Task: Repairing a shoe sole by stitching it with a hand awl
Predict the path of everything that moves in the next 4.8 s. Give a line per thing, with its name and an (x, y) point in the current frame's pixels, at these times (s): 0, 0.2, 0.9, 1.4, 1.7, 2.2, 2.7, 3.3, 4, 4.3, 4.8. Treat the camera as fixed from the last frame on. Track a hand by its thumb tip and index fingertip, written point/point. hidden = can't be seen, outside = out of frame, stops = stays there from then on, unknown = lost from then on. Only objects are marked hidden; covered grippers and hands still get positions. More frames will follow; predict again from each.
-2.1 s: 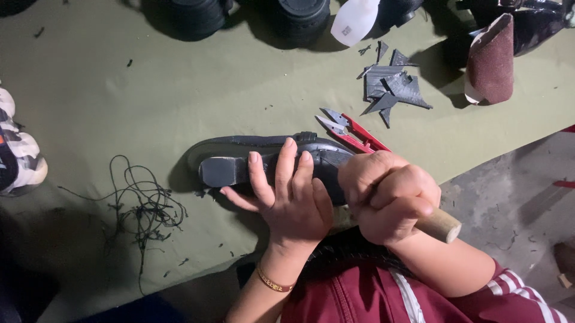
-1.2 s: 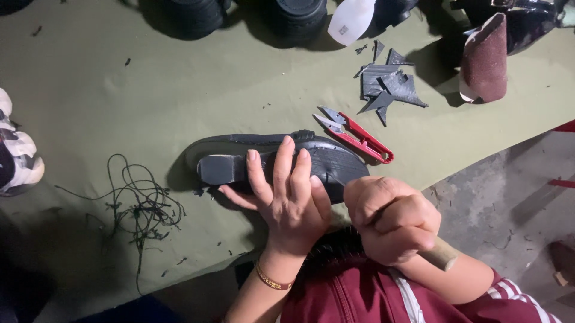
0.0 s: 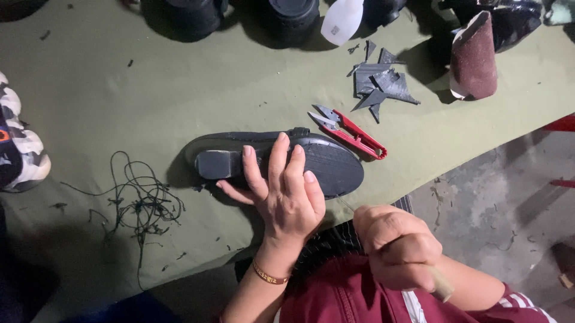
wooden-handled awl: (433, 278) (451, 250) (407, 172) (412, 205) (418, 214) (422, 243) (433, 278) (488, 243) (403, 172) (395, 178) (408, 203)
left hand: (306, 175)/(298, 150) (303, 179)/(298, 151) (296, 171)/(296, 155) (296, 170)/(295, 154) (294, 170)/(296, 156) (295, 171)/(296, 155) (296, 173)/(296, 155) (291, 180)/(290, 162) (292, 171)/(294, 159) stops
right hand: (432, 281)/(391, 257) (464, 260)/(403, 244) (401, 160)/(362, 164) (408, 189)/(369, 191) (417, 196)/(379, 198) (421, 226)/(383, 223) (435, 269)/(392, 253) (506, 245)/(437, 228) (398, 163)/(360, 166) (384, 163)/(353, 170) (400, 185)/(366, 191)

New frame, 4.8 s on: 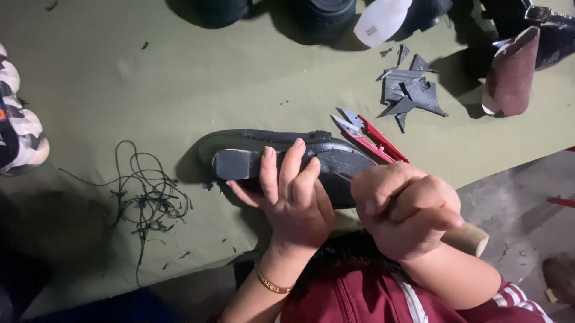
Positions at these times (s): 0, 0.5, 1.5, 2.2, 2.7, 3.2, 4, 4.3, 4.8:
black heeled shoe: (289, 166) (292, 169) (300, 182) (317, 199) (317, 199) (314, 187) (424, 312) (415, 312) (414, 319)
wooden-handled awl: (458, 236) (459, 261) outside outside (441, 290) (419, 283) (489, 268) (477, 268) (473, 274)
left hand: (310, 178)/(317, 167) (308, 177)/(316, 169) (322, 193)/(319, 172) outside (331, 238)/(341, 202) (307, 216)/(326, 153) outside/(365, 310) outside/(359, 311) outside
right hand: (457, 218)/(403, 214) (461, 245)/(406, 237) outside/(492, 294) outside (414, 285)/(405, 264) (399, 286)/(394, 258) (462, 289)/(410, 234) (446, 287)/(407, 230) (446, 293)/(402, 250)

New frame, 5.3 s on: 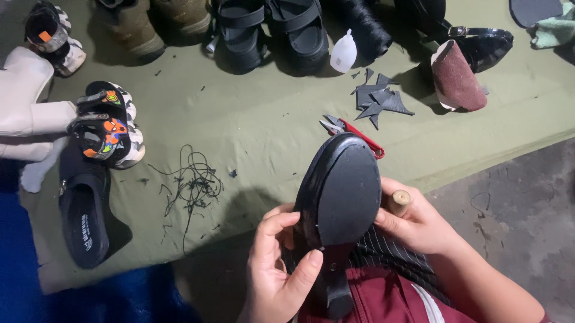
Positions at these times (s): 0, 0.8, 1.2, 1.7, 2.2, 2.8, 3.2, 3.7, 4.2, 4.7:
black heeled shoe: (337, 215) (332, 214) (330, 215) (331, 217) (331, 216) (324, 203) (321, 200) (314, 196) (301, 160) (295, 157)
wooden-handled awl: (398, 203) (395, 207) (394, 211) (394, 211) (395, 211) (389, 210) (390, 204) (412, 180) (388, 167) (454, 170)
left hand: (315, 255)/(298, 217) (309, 244)/(291, 213) (308, 242)/(290, 212) (310, 244)/(290, 213) (309, 240)/(290, 211) (299, 222)/(287, 184) (295, 222)/(280, 184) (303, 202)/(315, 166) (304, 152)/(300, 132) (307, 185)/(307, 176)
right hand: (372, 212)/(354, 198) (367, 215)/(355, 198) (367, 219)/(355, 189) (367, 219)/(355, 194) (367, 219)/(357, 195) (362, 219)/(353, 188) (369, 214)/(356, 197) (389, 189)/(365, 164) (368, 170)/(364, 166) (422, 165)/(411, 163)

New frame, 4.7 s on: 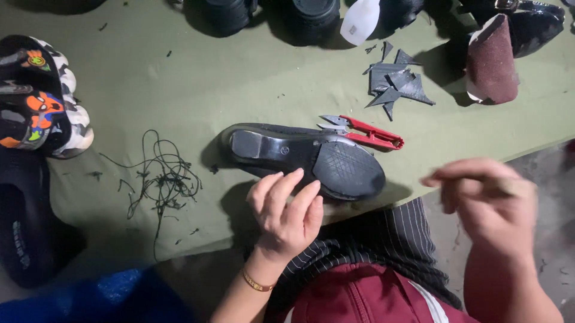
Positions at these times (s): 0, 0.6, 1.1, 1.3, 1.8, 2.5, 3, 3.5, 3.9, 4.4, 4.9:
wooden-handled awl: (501, 188) (477, 167) (443, 155) (441, 153) (440, 163) (439, 175) (442, 188) (442, 210) (443, 229) (434, 256) (431, 274)
left hand: (318, 199)/(317, 185) (330, 192)/(326, 176) (329, 191)/(325, 176) (328, 192)/(325, 177) (331, 187)/(325, 175) (333, 189)/(327, 174) (331, 190)/(327, 175) (331, 194)/(330, 175) stops
right hand: (459, 179)/(442, 172) (493, 169)/(431, 172) (446, 152)/(401, 157) (442, 150)/(399, 156) (437, 154)/(396, 161) (435, 158)/(399, 169) (440, 170)/(401, 180) (443, 198)/(398, 200) (446, 216)/(400, 214) (429, 243)/(395, 236) (426, 262)/(390, 251)

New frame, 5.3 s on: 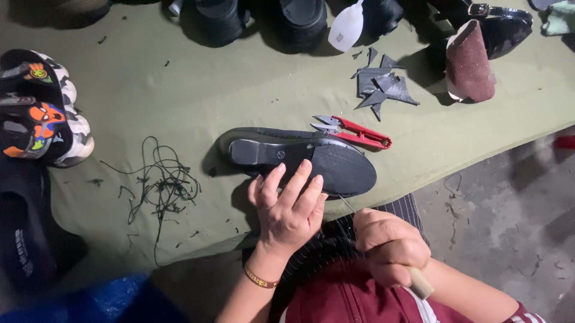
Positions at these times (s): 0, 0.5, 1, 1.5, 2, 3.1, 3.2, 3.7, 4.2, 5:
wooden-handled awl: (415, 280) (439, 232) (423, 225) (417, 243) (399, 262) (442, 210) (430, 191) (408, 171) (406, 177) (419, 180)
right hand: (405, 279)/(379, 259) (444, 234)/(398, 219) (422, 226)/(386, 213) (413, 240)/(379, 225) (389, 267)/(364, 244) (447, 214)/(400, 200) (429, 193)/(387, 182) (402, 162)/(371, 165) (395, 153)/(372, 171) (407, 160)/(383, 180)

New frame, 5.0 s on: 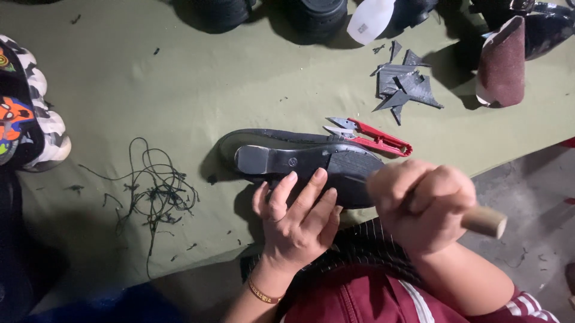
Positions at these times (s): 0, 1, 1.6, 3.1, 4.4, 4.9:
wooden-handled awl: (474, 219) (457, 200) (461, 228) (462, 210) (460, 252) (454, 274)
right hand: (467, 199)/(420, 209) (449, 173)/(402, 190) (452, 201)/(412, 211) (454, 182)/(410, 198) (455, 228)/(414, 229) (450, 253)/(406, 250)

